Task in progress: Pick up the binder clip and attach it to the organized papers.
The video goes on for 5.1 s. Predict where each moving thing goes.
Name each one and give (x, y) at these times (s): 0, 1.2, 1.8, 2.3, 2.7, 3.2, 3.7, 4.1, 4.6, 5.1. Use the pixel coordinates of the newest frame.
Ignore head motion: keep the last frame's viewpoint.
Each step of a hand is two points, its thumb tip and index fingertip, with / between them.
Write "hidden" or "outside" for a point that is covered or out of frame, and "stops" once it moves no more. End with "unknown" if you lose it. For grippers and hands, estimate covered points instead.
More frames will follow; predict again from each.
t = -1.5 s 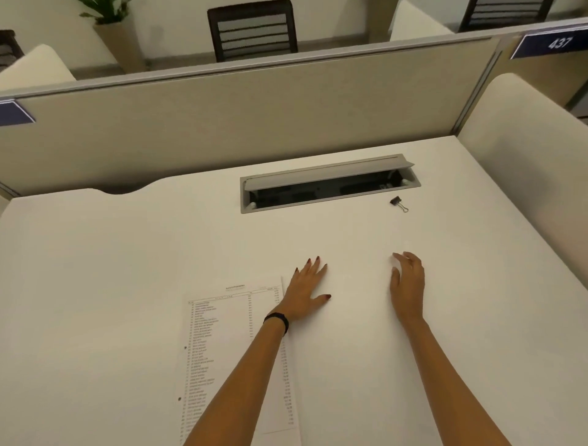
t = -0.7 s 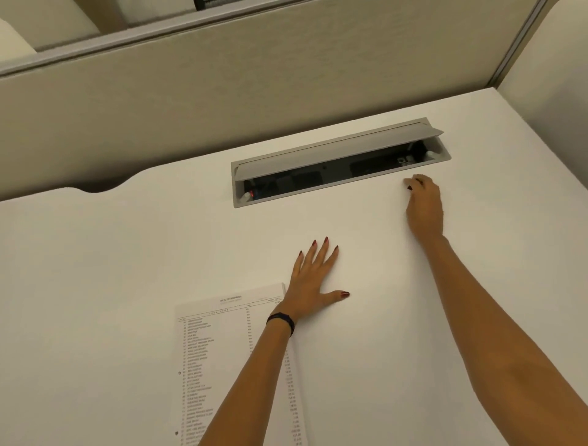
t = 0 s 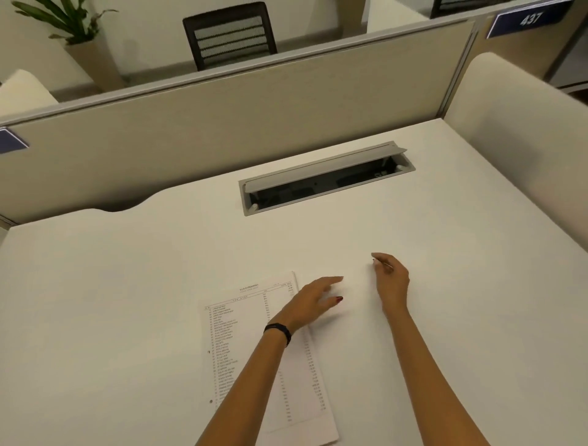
black binder clip: (383, 264) (268, 326) (249, 356) (253, 353) (252, 357) (235, 363) (243, 359) (252, 362) (250, 344) (228, 338)
left hand: (341, 296)/(343, 278) (271, 337)/(274, 318) (244, 347)/(250, 340) (247, 345)/(252, 334) (245, 342)/(251, 333) (231, 327)/(244, 329) (243, 325)/(253, 323) (259, 332)/(265, 330) (251, 332)/(270, 340) (234, 329)/(246, 329)
right hand: (378, 264)/(372, 257) (282, 304)/(283, 295) (267, 331)/(267, 318) (254, 345)/(251, 328) (251, 348)/(251, 336) (250, 359)/(244, 333) (263, 353)/(259, 349) (264, 356)/(258, 355) (261, 333)/(264, 321) (237, 332)/(237, 325)

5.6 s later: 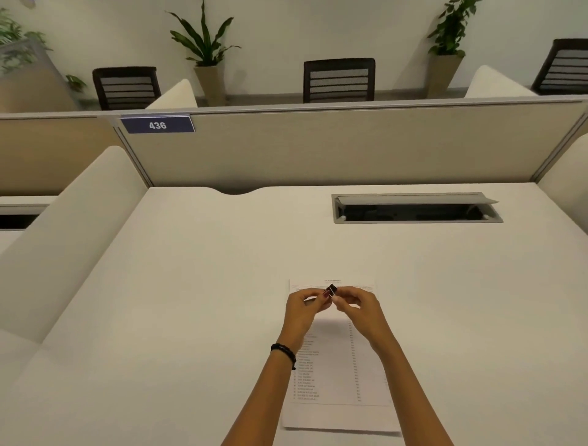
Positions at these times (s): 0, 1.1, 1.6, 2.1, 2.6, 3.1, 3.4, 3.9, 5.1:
black binder clip: (332, 290) (325, 282) (324, 290) (326, 288) (329, 286) (329, 285) (352, 279) (373, 261) (340, 236)
stack of printed papers: (338, 349) (338, 349) (338, 349) (338, 349) (334, 348) (333, 347) (333, 347) (337, 319) (337, 298)
left hand: (329, 292)/(333, 293) (299, 286)/(290, 285) (301, 287)/(292, 285) (306, 281)/(303, 273) (312, 277)/(292, 266) (296, 278)/(295, 270) (302, 280)/(301, 281) (298, 251)/(296, 249) (295, 248)/(301, 247)
right hand: (332, 296)/(332, 289) (327, 290)/(329, 279) (327, 297)/(330, 285) (330, 293)/(332, 284) (334, 291)/(337, 280) (331, 292)/(336, 280) (355, 285)/(359, 276) (380, 268)/(381, 256) (350, 243)/(355, 221)

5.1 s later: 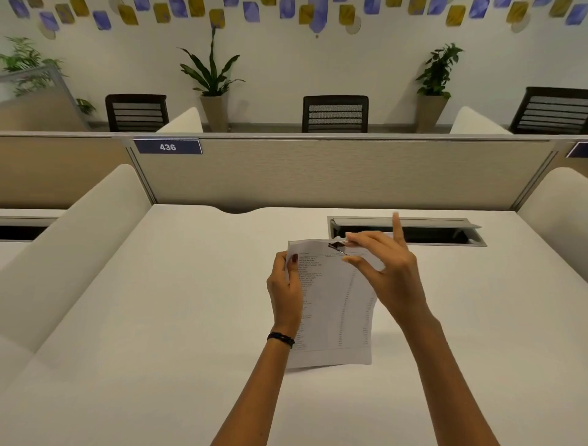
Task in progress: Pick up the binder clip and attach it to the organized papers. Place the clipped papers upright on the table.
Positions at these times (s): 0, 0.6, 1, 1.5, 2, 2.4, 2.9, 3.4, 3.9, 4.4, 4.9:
black binder clip: (336, 246) (314, 242) (311, 249) (309, 245) (286, 240) (277, 238) (282, 214) (289, 214) (279, 230) (268, 218) (273, 211)
stack of printed papers: (333, 305) (335, 313) (331, 318) (336, 322) (332, 305) (334, 302) (332, 286) (328, 284) (313, 292) (300, 267) (294, 249)
left hand: (295, 259)/(300, 257) (305, 260)/(308, 260) (307, 264)/(308, 256) (302, 258)/(308, 256) (281, 254)/(290, 254) (275, 252)/(284, 253) (292, 281)/(284, 269) (287, 300)/(287, 294) (277, 305)/(276, 298) (266, 284)/(263, 276) (260, 275)/(255, 267)
right hand: (344, 252)/(349, 233) (326, 248)/(321, 235) (317, 239)/(310, 232) (325, 240)/(319, 218) (385, 275)/(391, 255) (362, 328)/(362, 319) (368, 311)/(366, 308) (363, 306)/(361, 301) (353, 319)/(352, 306) (337, 294)/(340, 283) (322, 270)/(327, 263)

